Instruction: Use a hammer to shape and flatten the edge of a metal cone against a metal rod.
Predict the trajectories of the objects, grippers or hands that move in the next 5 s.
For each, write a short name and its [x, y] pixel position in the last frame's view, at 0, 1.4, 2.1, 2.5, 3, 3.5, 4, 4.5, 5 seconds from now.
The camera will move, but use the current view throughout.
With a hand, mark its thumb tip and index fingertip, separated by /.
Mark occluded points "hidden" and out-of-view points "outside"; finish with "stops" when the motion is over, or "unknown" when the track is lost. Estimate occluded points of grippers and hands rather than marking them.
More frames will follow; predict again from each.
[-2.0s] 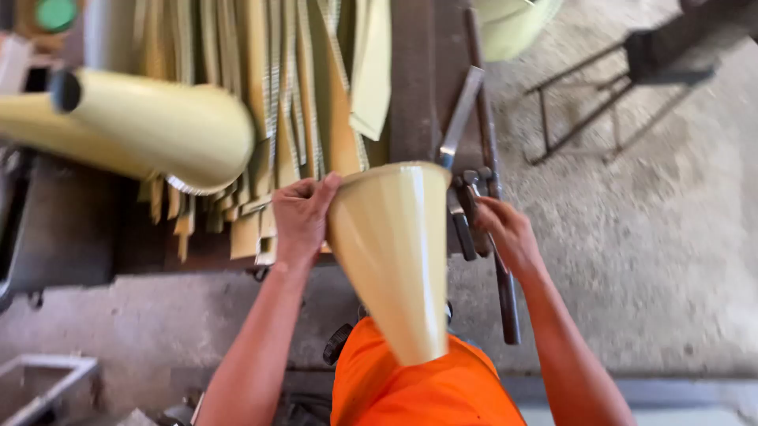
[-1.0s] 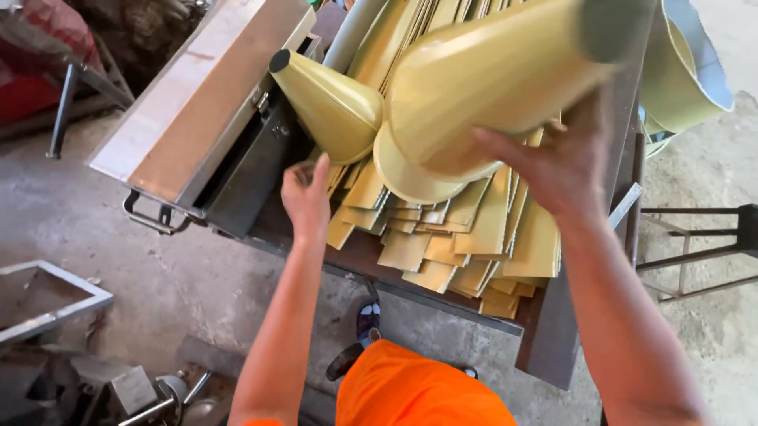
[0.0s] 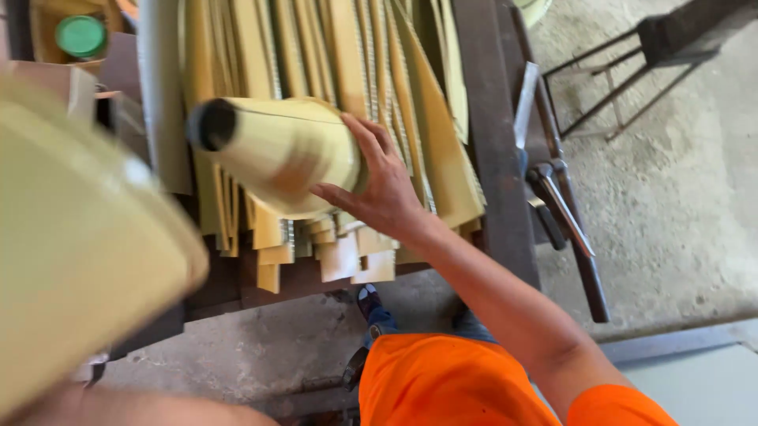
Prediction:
yellow sheet-metal cone: [284, 151] [300, 116] stops
yellow sheet-metal cone: [83, 243] outside [730, 293] [747, 255] [735, 251] [728, 262] [731, 261] [721, 260] [747, 264]
ball-peen hammer with steel handle: [559, 204] [559, 204] [559, 204] [524, 199] [570, 235] [574, 276] [525, 285] [552, 279] [514, 295]
left hand: [142, 201]/[67, 197] [556, 416]/[532, 285] [564, 334]/[572, 297] [590, 329]/[566, 287] [593, 324]/[574, 283] [587, 320]/[574, 280] [591, 322]/[580, 280] [587, 323]/[577, 282] [598, 316]/[591, 269]
right hand: [316, 196]/[348, 116] [558, 314]/[546, 314] [534, 260]/[529, 243] [524, 230]/[539, 221] [568, 262]/[571, 270] [569, 285]/[567, 300] [527, 303]/[524, 306] [548, 294]/[544, 303] [516, 309]/[521, 317]

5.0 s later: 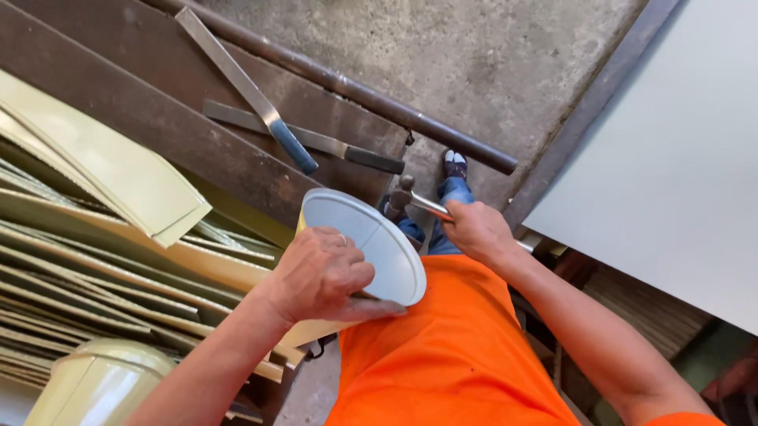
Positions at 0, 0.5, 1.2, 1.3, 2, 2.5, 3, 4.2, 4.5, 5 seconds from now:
ball-peen hammer with steel handle: [431, 207] [468, 152] [441, 189] [440, 203] [455, 170] [422, 204] [424, 198] [443, 167] [456, 160] [423, 192]
left hand: [398, 309]/[343, 285] [413, 314]/[358, 289] [419, 299]/[366, 273] [418, 301]/[370, 274] [411, 298]/[357, 271] [403, 303]/[348, 274] [408, 297]/[366, 294] [411, 303]/[354, 293] [411, 303]/[353, 293] [406, 300]/[345, 296]
right hand: [443, 219]/[456, 218] [463, 164]/[478, 181] [451, 202]/[458, 203] [449, 211]/[461, 210] [453, 185]/[462, 194] [433, 216]/[441, 217] [423, 214]/[437, 211] [439, 182]/[448, 187] [450, 173]/[459, 184] [425, 209]/[437, 209]

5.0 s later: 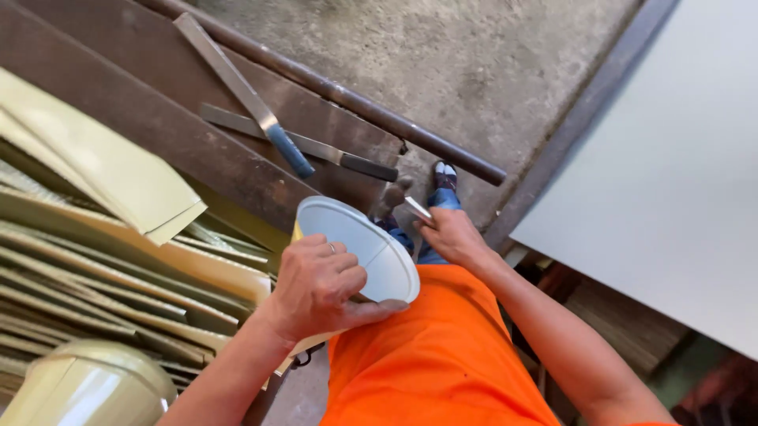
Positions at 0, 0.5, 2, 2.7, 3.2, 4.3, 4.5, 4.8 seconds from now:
yellow sheet-metal cone: [353, 254] [361, 312] [330, 325] [330, 355] [316, 335] [292, 325] [293, 327] [308, 322]
ball-peen hammer with steel handle: [416, 208] [399, 211] [249, 328] [304, 304] [276, 331] [216, 318] [238, 291] [233, 280]
left hand: [398, 300]/[341, 293] [430, 374]/[386, 413] [359, 364]/[339, 352] [337, 397]/[326, 394] [319, 378]/[314, 375] [280, 365]/[279, 364] [287, 367]/[287, 365] [317, 362]/[318, 357]
right hand: [417, 224]/[428, 226] [398, 250]/[416, 232] [265, 330]/[260, 306] [319, 309]/[311, 282] [289, 343]/[278, 304] [227, 326]/[228, 289] [247, 296]/[256, 264] [245, 285]/[265, 253]

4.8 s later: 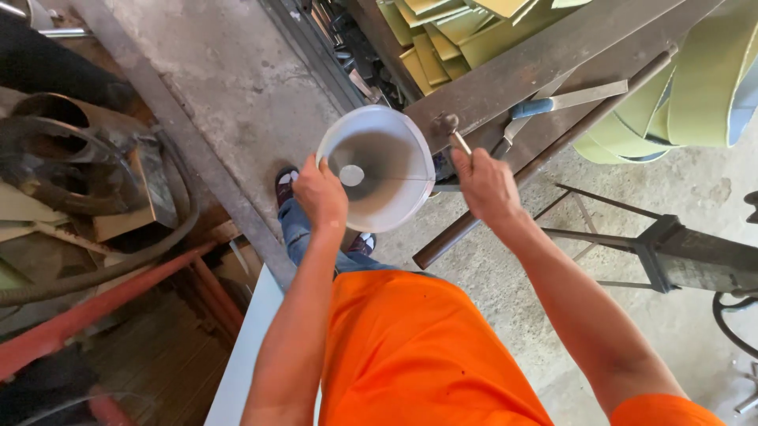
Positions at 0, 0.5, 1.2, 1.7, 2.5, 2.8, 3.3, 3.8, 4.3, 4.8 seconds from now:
yellow sheet-metal cone: [373, 168] [373, 165] [356, 160] [358, 159] [355, 155] [360, 179] [354, 178] [348, 178] [348, 176] [343, 169]
ball-peen hammer with steel handle: [461, 142] [452, 147] [434, 149] [439, 147] [431, 151] [454, 141] [438, 165] [428, 162] [431, 170] [436, 158]
left hand: [324, 159]/[321, 158] [322, 162]/[319, 166] [319, 122]/[316, 119] [322, 119]/[317, 116] [327, 111]/[320, 109] [336, 133]/[331, 133] [334, 130]/[330, 125] [334, 128]/[329, 125] [320, 141]/[268, 101] [305, 201]/[280, 166]
right hand: [457, 152]/[471, 175] [449, 159]/[467, 174] [428, 160]/[459, 165] [435, 157]/[461, 161] [423, 163]/[454, 164] [451, 151]/[474, 164] [432, 174]/[459, 178] [423, 171]/[448, 172] [399, 175]/[414, 188] [426, 173]/[444, 182]

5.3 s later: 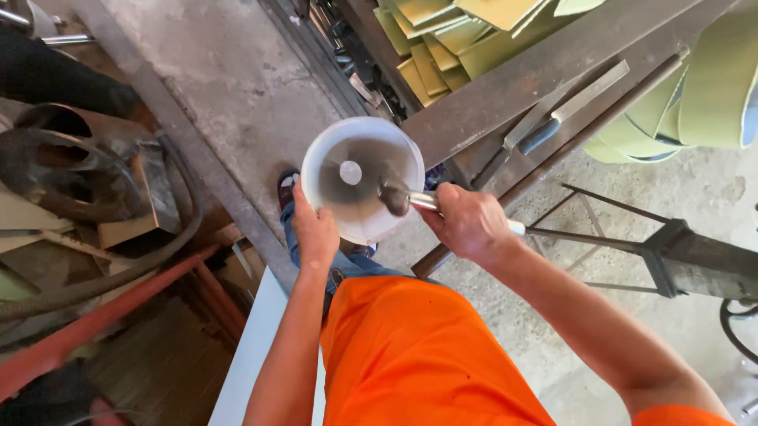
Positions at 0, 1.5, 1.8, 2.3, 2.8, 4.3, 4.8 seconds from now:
yellow sheet-metal cone: [362, 179] [371, 182] [375, 189] [373, 199] [356, 194] [357, 200] [352, 194]
ball-peen hammer with steel handle: [424, 201] [461, 180] [467, 180] [469, 184] [433, 184] [440, 208] [430, 186]
left hand: [321, 212]/[300, 177] [319, 198]/[316, 159] [334, 213]/[318, 175] [324, 219]/[314, 185] [302, 194]/[305, 164] [332, 229]/[309, 199] [314, 229]/[299, 196]
right hand: [421, 210]/[445, 203] [455, 192]/[473, 193] [459, 189]/[470, 202] [460, 193]/[476, 205] [432, 193]/[454, 195] [410, 212]/[420, 225] [435, 203]/[449, 197]

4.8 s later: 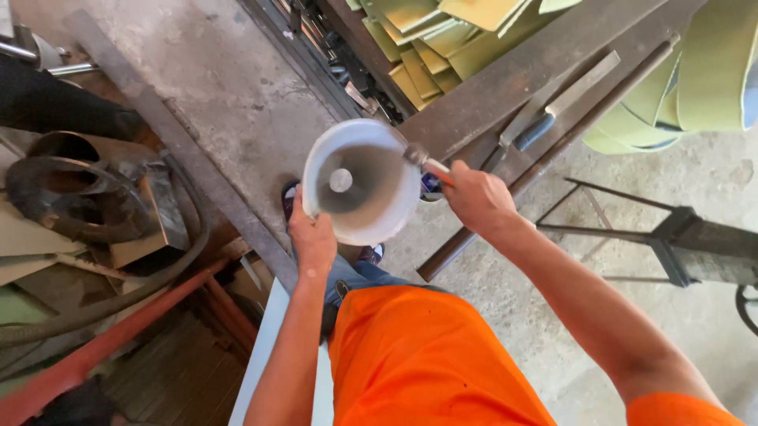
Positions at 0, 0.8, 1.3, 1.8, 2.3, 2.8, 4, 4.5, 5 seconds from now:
yellow sheet-metal cone: [361, 181] [363, 180] [364, 179] [354, 181] [353, 179] [352, 184] [344, 211] [353, 210] [359, 209]
ball-peen hammer with steel handle: [439, 170] [441, 168] [455, 159] [431, 165] [433, 154] [450, 148] [448, 207] [439, 220] [454, 185]
left hand: [324, 217]/[309, 184] [324, 209]/[314, 175] [320, 206]/[312, 175] [304, 190]/[303, 159] [304, 188]/[304, 157] [302, 175]/[309, 151] [309, 249]/[301, 212] [321, 250]/[306, 218] [326, 246]/[312, 216]
right hand: [445, 188]/[460, 181] [446, 176]/[459, 175] [454, 170]/[473, 176] [449, 172]/[457, 174] [441, 162]/[448, 163] [459, 164]/[468, 160] [434, 209]/[444, 228] [435, 236]/[450, 235] [452, 196]/[470, 207]

